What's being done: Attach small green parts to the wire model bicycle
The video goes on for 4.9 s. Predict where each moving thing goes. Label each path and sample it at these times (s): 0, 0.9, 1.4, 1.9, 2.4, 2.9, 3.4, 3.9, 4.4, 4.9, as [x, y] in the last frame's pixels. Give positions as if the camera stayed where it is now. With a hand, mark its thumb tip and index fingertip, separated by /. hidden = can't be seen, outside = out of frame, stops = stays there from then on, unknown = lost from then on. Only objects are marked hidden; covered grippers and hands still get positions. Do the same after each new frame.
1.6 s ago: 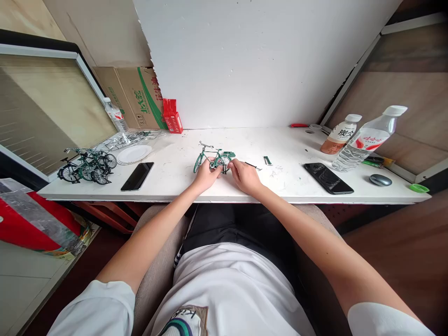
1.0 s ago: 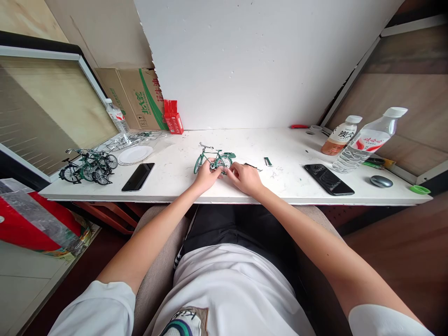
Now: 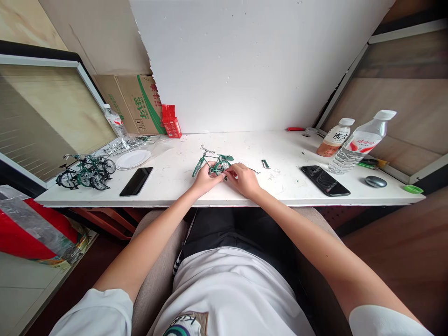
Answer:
green model bicycle: [211, 165] [203, 163] [199, 163] [201, 163] [204, 163] [204, 163] [204, 164] [205, 164] stops
left hand: [226, 174]/[220, 166] [219, 166]/[211, 163] [213, 163]/[206, 163] [217, 164]/[210, 164] [220, 166]/[212, 164] [220, 167]/[212, 164] [220, 167]/[212, 164] [222, 169]/[215, 165] stops
right hand: [228, 173]/[227, 174] [252, 157]/[247, 158] [230, 176]/[229, 178] [235, 170]/[233, 173] [234, 164]/[235, 170] [232, 165]/[235, 172] [230, 166]/[234, 173] [229, 167]/[231, 174] [228, 172]/[228, 170] [227, 174]/[224, 174]

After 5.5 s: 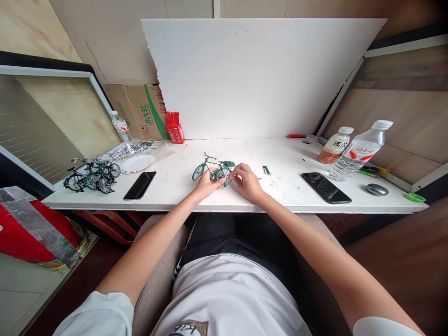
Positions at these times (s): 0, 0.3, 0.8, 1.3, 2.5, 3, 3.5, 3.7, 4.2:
green model bicycle: [212, 171] [212, 171] [213, 171] [212, 171] [204, 170] [204, 171] [203, 171] stops
left hand: [227, 179]/[220, 173] [228, 179]/[221, 173] [229, 179]/[222, 174] [229, 179]/[220, 172] [218, 170]/[212, 168] [219, 171]/[212, 169] [217, 170]/[211, 170] [213, 168]/[208, 170] [213, 167]/[208, 170]
right hand: [233, 176]/[229, 179] [235, 177]/[230, 179] [235, 176]/[231, 178] [235, 176]/[231, 178] [226, 186]/[221, 174] [228, 184]/[225, 184] [231, 179]/[227, 179] [229, 181]/[227, 183] [225, 174]/[225, 177]

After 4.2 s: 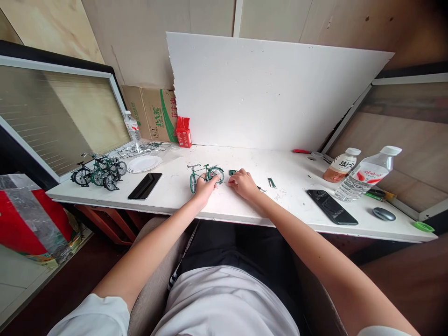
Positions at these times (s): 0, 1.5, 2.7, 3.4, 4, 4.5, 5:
green model bicycle: [206, 176] [214, 179] stops
left hand: [219, 175]/[213, 177] [230, 181]/[224, 179] [234, 190]/[229, 185] stops
right hand: [230, 182]/[230, 186] [235, 182]/[235, 186] [239, 183]/[233, 184] [237, 183]/[231, 186] [244, 179]/[238, 183] [236, 182]/[233, 184] [235, 183]/[232, 185]

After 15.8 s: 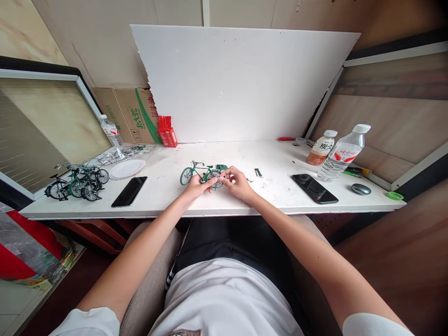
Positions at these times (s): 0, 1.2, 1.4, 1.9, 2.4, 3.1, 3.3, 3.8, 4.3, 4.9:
small dark screwdriver: hidden [225, 176] [234, 161] [223, 166] [220, 169] stops
right hand: [219, 177]/[220, 178] [224, 176]/[229, 179] [233, 160]/[232, 161] [223, 169]/[224, 168] [221, 172]/[221, 170] [220, 174]/[220, 172] [219, 174]/[218, 172] [219, 174]/[220, 173] [220, 173]/[220, 171] [219, 175]/[215, 164]

